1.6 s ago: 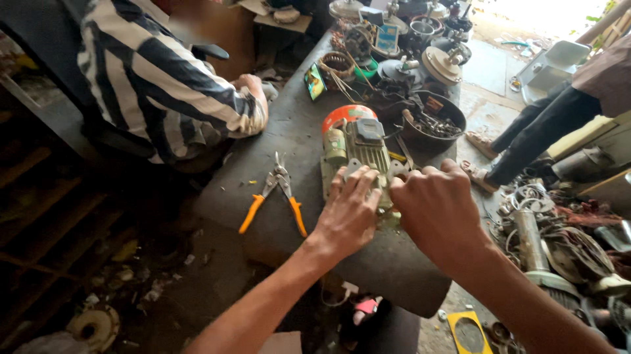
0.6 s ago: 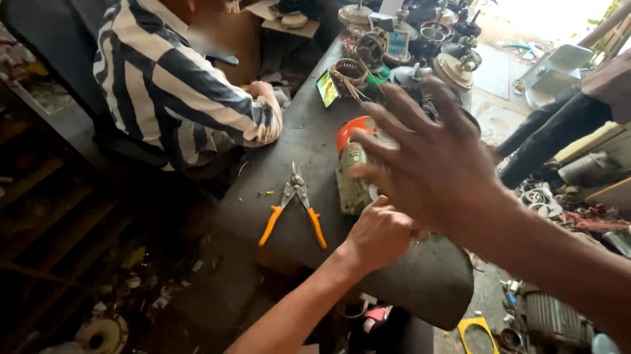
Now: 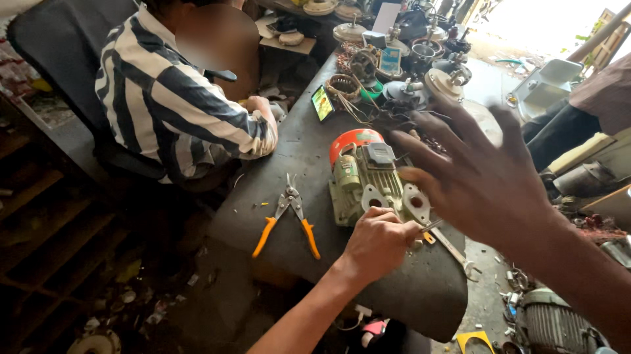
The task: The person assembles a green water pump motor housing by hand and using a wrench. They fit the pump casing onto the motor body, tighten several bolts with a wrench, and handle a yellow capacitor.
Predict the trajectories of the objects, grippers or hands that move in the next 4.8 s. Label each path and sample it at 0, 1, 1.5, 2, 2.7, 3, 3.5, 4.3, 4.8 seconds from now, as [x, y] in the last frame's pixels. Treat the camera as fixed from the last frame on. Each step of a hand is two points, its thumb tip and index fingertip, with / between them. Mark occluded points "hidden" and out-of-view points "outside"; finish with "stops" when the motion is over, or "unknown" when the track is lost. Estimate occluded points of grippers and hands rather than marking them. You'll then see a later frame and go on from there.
small steel combination wrench: [430, 226] [422, 259] [419, 244] [416, 249] [416, 246] [424, 250] hidden hidden [431, 241]
left hand: [410, 239]/[413, 238] [406, 249]/[409, 227] [397, 250]/[402, 226] [397, 251]/[401, 224] [397, 246]/[404, 224] [394, 247]/[405, 228] [389, 256]/[405, 231] [411, 249]/[418, 244] [416, 251]/[422, 244]
right hand: [421, 188]/[412, 155] [436, 270]/[439, 264] [441, 256]/[444, 245] [440, 259]/[439, 245] [432, 253]/[444, 244] [435, 261]/[454, 256] [439, 246]/[439, 237] [404, 200]/[398, 160] [420, 184]/[412, 144]

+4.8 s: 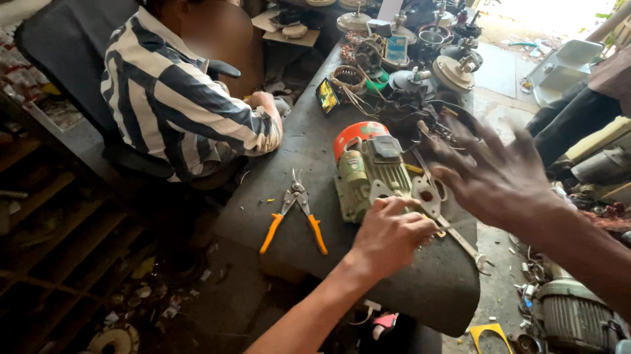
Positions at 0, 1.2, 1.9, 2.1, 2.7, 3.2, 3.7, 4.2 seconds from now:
small steel combination wrench: [441, 229] [446, 229] [454, 221] [438, 226] [459, 223] [454, 234] [454, 230] [463, 228]
left hand: [426, 239]/[432, 232] [408, 243]/[424, 225] [406, 242]/[428, 227] [408, 241]/[428, 226] [417, 242]/[428, 234] [412, 247]/[426, 237] stops
right hand: [427, 171]/[419, 129] [479, 231]/[478, 221] [446, 164]/[443, 116] [431, 168]/[424, 126] [461, 177]/[453, 147] [466, 234]/[476, 215] [484, 236]/[483, 224] [461, 187]/[462, 156]

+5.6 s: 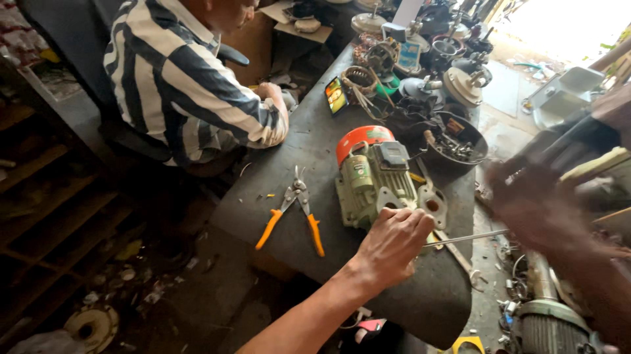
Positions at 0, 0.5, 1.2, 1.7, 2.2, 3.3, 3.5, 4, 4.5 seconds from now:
green water pump motor with orange fan cover: [380, 180] [379, 180] [395, 183] [390, 185] [392, 187] [384, 172] [381, 178] [376, 181] [380, 184]
small steel combination wrench: [468, 238] [459, 256] [448, 278] [441, 259] [431, 279] hidden hidden hidden hidden
left hand: [411, 252]/[429, 229] [413, 247]/[427, 229] [423, 274]/[425, 233] [410, 260]/[421, 228] [360, 209]/[357, 192] [383, 138]/[394, 146] [378, 139]/[390, 147] [349, 139]/[362, 139] [360, 143]/[373, 156]
right hand: [491, 175]/[493, 154] [493, 192]/[496, 164] [471, 287]/[472, 281] [451, 263]/[459, 264] [440, 297]/[444, 290] [381, 223]/[409, 201] [385, 231]/[403, 208] [401, 235]/[409, 210] [429, 214]/[427, 215]

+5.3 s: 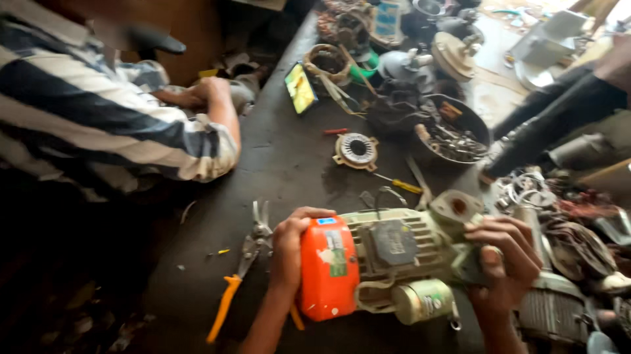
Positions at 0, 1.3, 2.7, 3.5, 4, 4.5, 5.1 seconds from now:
green water pump motor with orange fan cover: [389, 261] [413, 266] [418, 263] stops
yellow-handled screwdriver: [402, 185] [501, 181] outside outside outside [328, 342] hidden
left hand: [304, 224]/[330, 218] [378, 350]/[314, 249] [256, 251]/[249, 242] [232, 250]/[233, 248] [233, 252]/[233, 248] [230, 258]/[232, 255] [229, 262]/[231, 258]
right hand: [492, 248]/[474, 241] [494, 193]/[497, 185] outside outside/[363, 353] [329, 353]/[347, 350] [305, 319]/[312, 321] outside/[356, 336]

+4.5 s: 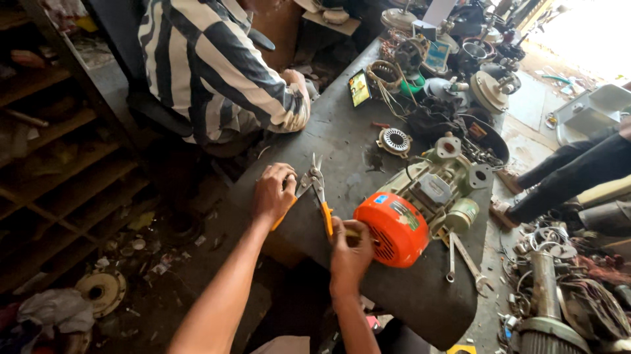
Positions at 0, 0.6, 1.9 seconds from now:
right hand: [337, 220]/[341, 225] [385, 240]/[373, 228] [380, 264]/[379, 245]

